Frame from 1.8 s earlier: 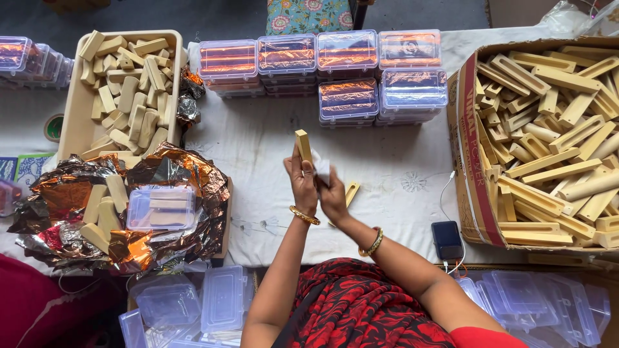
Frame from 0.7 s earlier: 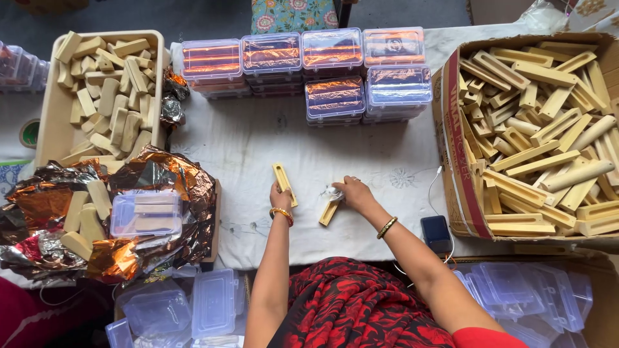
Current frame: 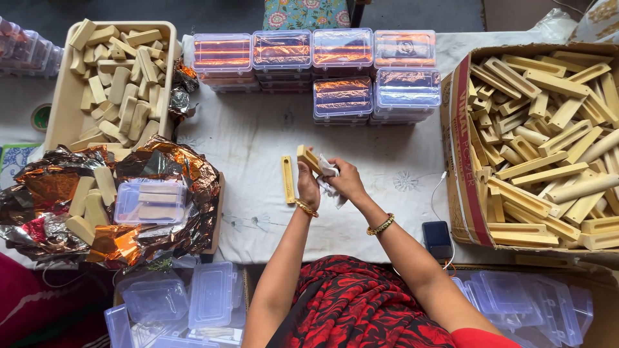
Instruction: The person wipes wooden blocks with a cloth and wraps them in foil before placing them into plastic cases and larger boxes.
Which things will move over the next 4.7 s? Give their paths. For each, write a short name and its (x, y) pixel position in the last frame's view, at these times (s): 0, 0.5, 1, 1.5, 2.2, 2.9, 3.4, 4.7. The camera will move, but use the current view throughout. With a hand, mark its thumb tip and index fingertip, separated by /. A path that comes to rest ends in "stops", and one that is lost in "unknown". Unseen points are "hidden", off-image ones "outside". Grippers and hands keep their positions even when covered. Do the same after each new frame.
grooved wooden block: (311, 161) (340, 190) (302, 159) (293, 159) (306, 159) (320, 159) (295, 146) (296, 159)
white cloth: (331, 180) (328, 148) (318, 177) (306, 181) (301, 142) (321, 125) (301, 145) (310, 128)
left hand: (298, 164)/(308, 147) (319, 169)/(330, 157) (290, 157)/(303, 145) (278, 158)/(294, 146) (308, 162)/(308, 149) (335, 169)/(319, 146) (297, 157)/(303, 149) (314, 158)/(302, 144)
right hand: (324, 177)/(325, 166) (338, 152)/(332, 141) (320, 185)/(320, 176) (322, 185)/(313, 180) (305, 152)/(296, 136) (335, 125)/(316, 122) (310, 159)/(309, 139) (315, 143)/(306, 139)

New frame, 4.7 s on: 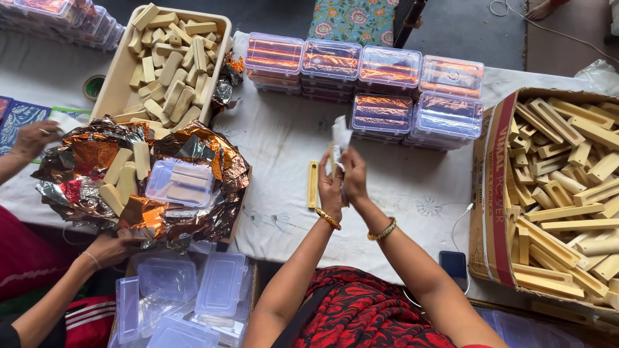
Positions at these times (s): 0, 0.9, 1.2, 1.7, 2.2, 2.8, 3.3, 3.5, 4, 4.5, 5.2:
grooved wooden block: (312, 185) (312, 185) (312, 185) (312, 185) (312, 185) (311, 172) (327, 171) (327, 168) (329, 175) (324, 179) (322, 180)
grooved wooden block: (334, 162) (306, 170) (320, 176) (348, 185) (338, 192) (350, 172) (334, 171) (334, 168) (334, 173) (326, 177) (325, 176)
white cloth: (340, 138) (324, 183) (337, 174) (350, 140) (374, 175) stops
left hand: (340, 167)/(330, 152) (294, 168)/(311, 162) (305, 170)/(320, 160) (340, 175)/(344, 170) (331, 181)/(333, 180) (317, 191)/(302, 175) (335, 187)/(325, 174) (329, 179)/(327, 169) (322, 174)/(309, 165) (321, 175)/(312, 158) (311, 172)/(302, 164)
right hand: (343, 152)/(335, 148) (329, 194)/(331, 194) (337, 186)/(340, 179) (351, 151)/(348, 146) (366, 166)/(383, 151) (343, 189)/(348, 171) (333, 184)/(335, 166) (335, 176)/(336, 161) (332, 193)/(334, 166) (335, 202)/(327, 171) (336, 191)/(338, 172)

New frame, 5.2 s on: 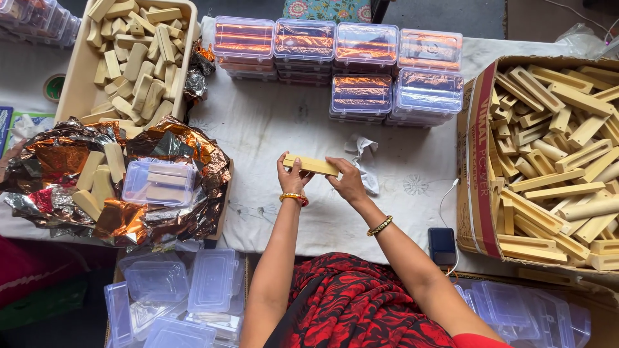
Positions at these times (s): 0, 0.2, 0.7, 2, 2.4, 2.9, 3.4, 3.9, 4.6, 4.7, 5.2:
grooved wooden block: (309, 166) (311, 168) (324, 174) (313, 172) stops
grooved wooden block: (312, 162) (314, 163) (324, 168) (314, 166) stops
left hand: (299, 158)/(289, 151) (298, 162)/(290, 154) (301, 181)/(295, 163) (296, 188)/(284, 171) (238, 176)/(234, 165) (208, 177)/(199, 163) (209, 180)/(207, 166) (211, 175)/(206, 169) (205, 177)/(203, 172) (207, 178)/(204, 170) (194, 180)/(186, 174)
right hand: (326, 176)/(326, 156) (328, 176)/(327, 160) (347, 183)/(346, 164) (332, 181)/(326, 161) (321, 179)/(316, 154) (213, 188)/(201, 168) (216, 188)/(204, 171) (233, 182)/(224, 169) (230, 189)/(220, 172) (228, 186)/(219, 168) (222, 169)/(207, 159)

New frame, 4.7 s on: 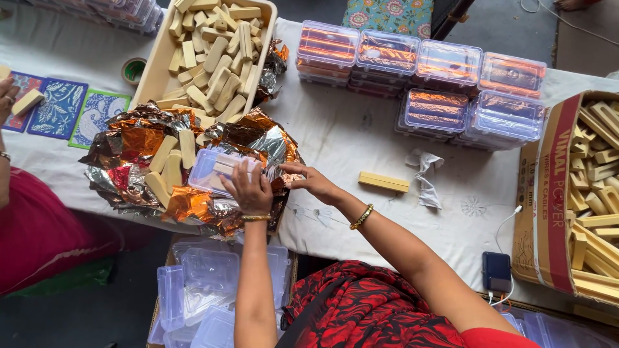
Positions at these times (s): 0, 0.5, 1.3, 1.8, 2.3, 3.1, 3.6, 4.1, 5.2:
grooved wooden block: (383, 184) (383, 184) (383, 184) (383, 184) (383, 184) (390, 191) (406, 179) (380, 190) (384, 207)
grooved wooden block: (385, 179) (385, 179) (385, 179) (385, 179) (385, 179) (391, 187) (411, 178) (382, 185) (386, 202)
copper and silver foil sheet: hidden hidden (266, 197) (268, 197) (285, 186) (349, 188) (382, 199) (380, 200) (383, 194)
left hand: (263, 174)/(261, 165) (249, 175)/(242, 167) (251, 187)/(245, 158) (260, 183)/(247, 162) (260, 180)/(248, 163) (351, 208)/(358, 203) (377, 215)/(382, 215) (358, 214)/(366, 212) (360, 208)/(361, 207)
right hand: (287, 186)/(278, 166) (284, 168)/(272, 156) (275, 213)/(261, 200) (273, 215)/(263, 200) (307, 183)/(307, 184) (392, 207)/(396, 185) (405, 199)/(407, 185) (386, 203)/(388, 187) (395, 222)/(398, 206)

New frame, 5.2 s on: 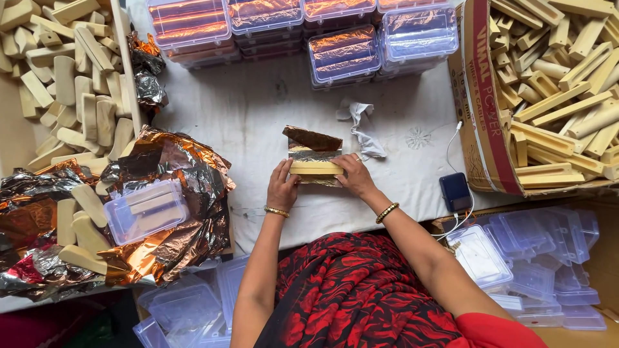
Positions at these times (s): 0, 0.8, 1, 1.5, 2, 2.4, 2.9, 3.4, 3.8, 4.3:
left hand: (296, 179)/(296, 178) (295, 178)/(294, 175) (296, 178)/(293, 174) (297, 175)/(293, 171) (296, 174)/(292, 168) (299, 174)/(298, 169) (303, 182)/(300, 168) (300, 179)/(299, 167) stops
right hand: (336, 176)/(332, 160) (334, 174)/(338, 169) (334, 173)/(337, 168) (334, 169)/(338, 167) (333, 167)/(343, 162) (331, 174)/(334, 166) (338, 175)/(334, 159) (339, 173)/(327, 156) (331, 162)/(329, 151) (328, 163)/(329, 147)

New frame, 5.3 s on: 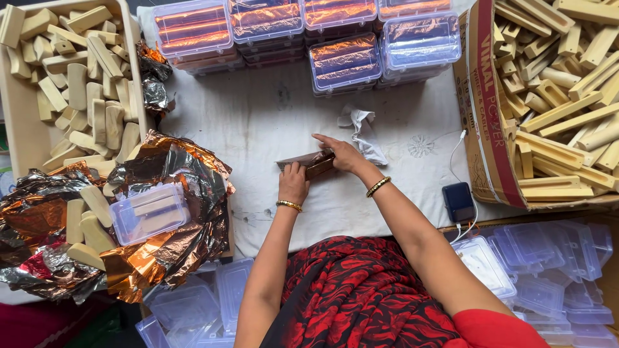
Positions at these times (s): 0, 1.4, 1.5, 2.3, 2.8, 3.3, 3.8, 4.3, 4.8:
left hand: (308, 182)/(304, 167) (313, 188)/(308, 175) (313, 188)/(308, 175) (312, 187)/(309, 173) (312, 187)/(310, 171) (314, 185)/(308, 170) (312, 177)/(303, 164) (297, 153)/(297, 154) (308, 180)/(309, 169)
right hand: (337, 161)/(313, 135) (333, 145)/(329, 143) (334, 143)/(330, 138) (338, 175)/(339, 160) (328, 181)/(321, 171) (336, 174)/(324, 167) (331, 174)/(325, 166) (330, 175)/(325, 165) (330, 173)/(324, 161)

